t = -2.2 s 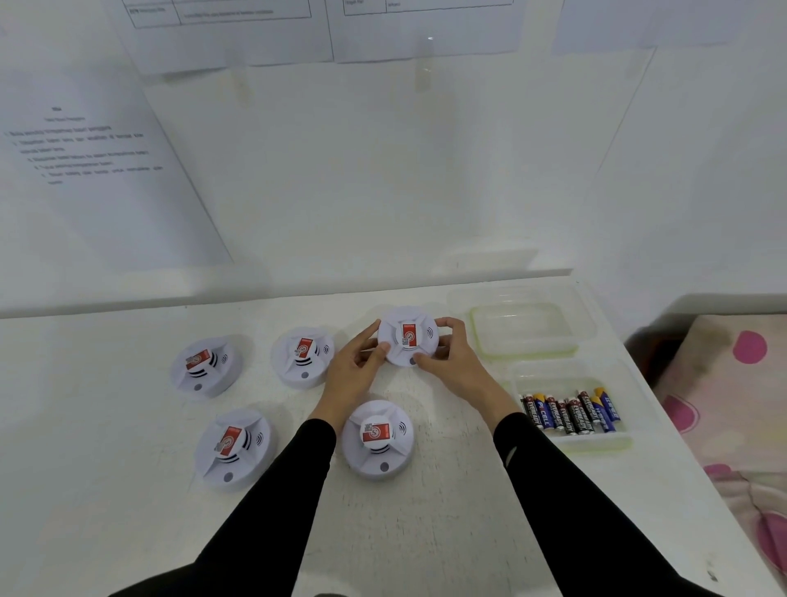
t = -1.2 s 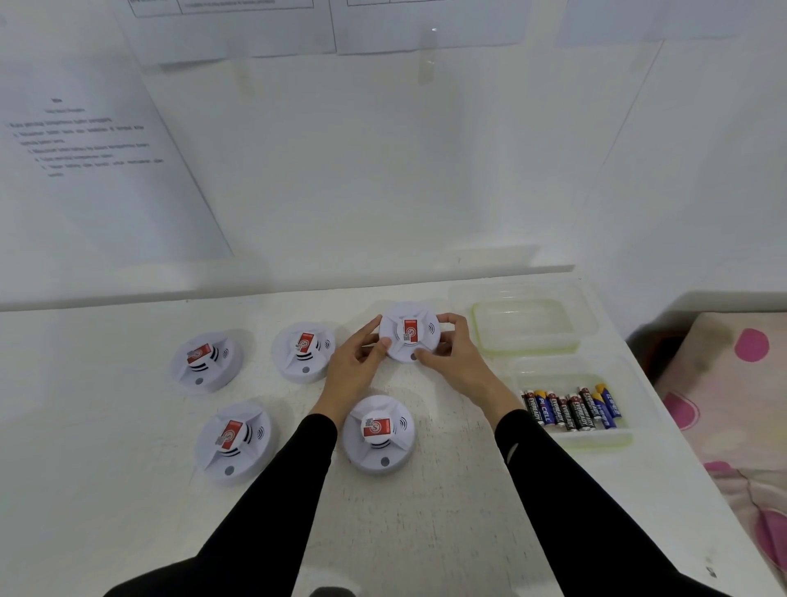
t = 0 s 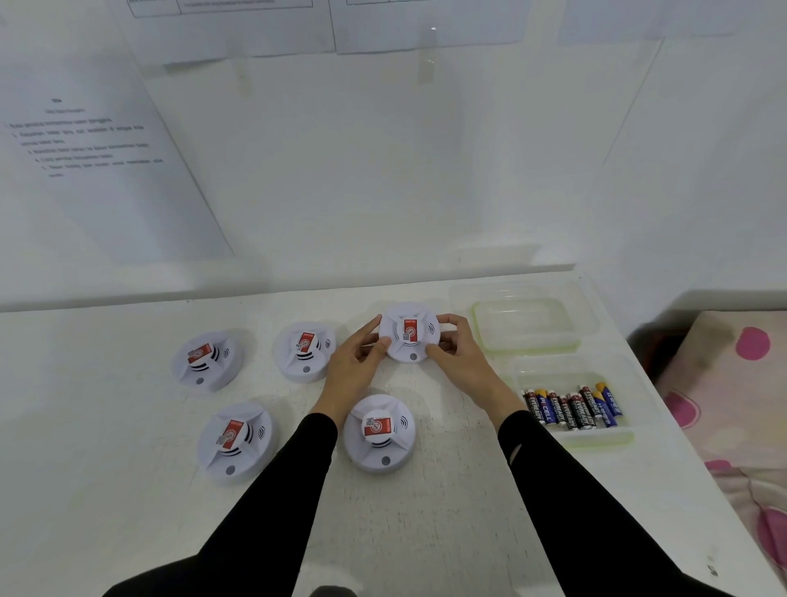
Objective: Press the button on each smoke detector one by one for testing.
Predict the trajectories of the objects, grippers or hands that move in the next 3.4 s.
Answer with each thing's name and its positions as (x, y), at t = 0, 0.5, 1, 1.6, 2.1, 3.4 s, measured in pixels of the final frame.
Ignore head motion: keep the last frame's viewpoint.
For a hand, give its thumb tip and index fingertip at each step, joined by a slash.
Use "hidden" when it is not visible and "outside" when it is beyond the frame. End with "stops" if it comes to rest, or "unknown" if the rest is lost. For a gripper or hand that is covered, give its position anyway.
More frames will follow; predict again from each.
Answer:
left hand: (389, 339)/(383, 316) (388, 338)/(383, 316) (388, 338)/(382, 317) (388, 338)/(382, 316) (388, 338)/(382, 317) (368, 335)/(377, 327)

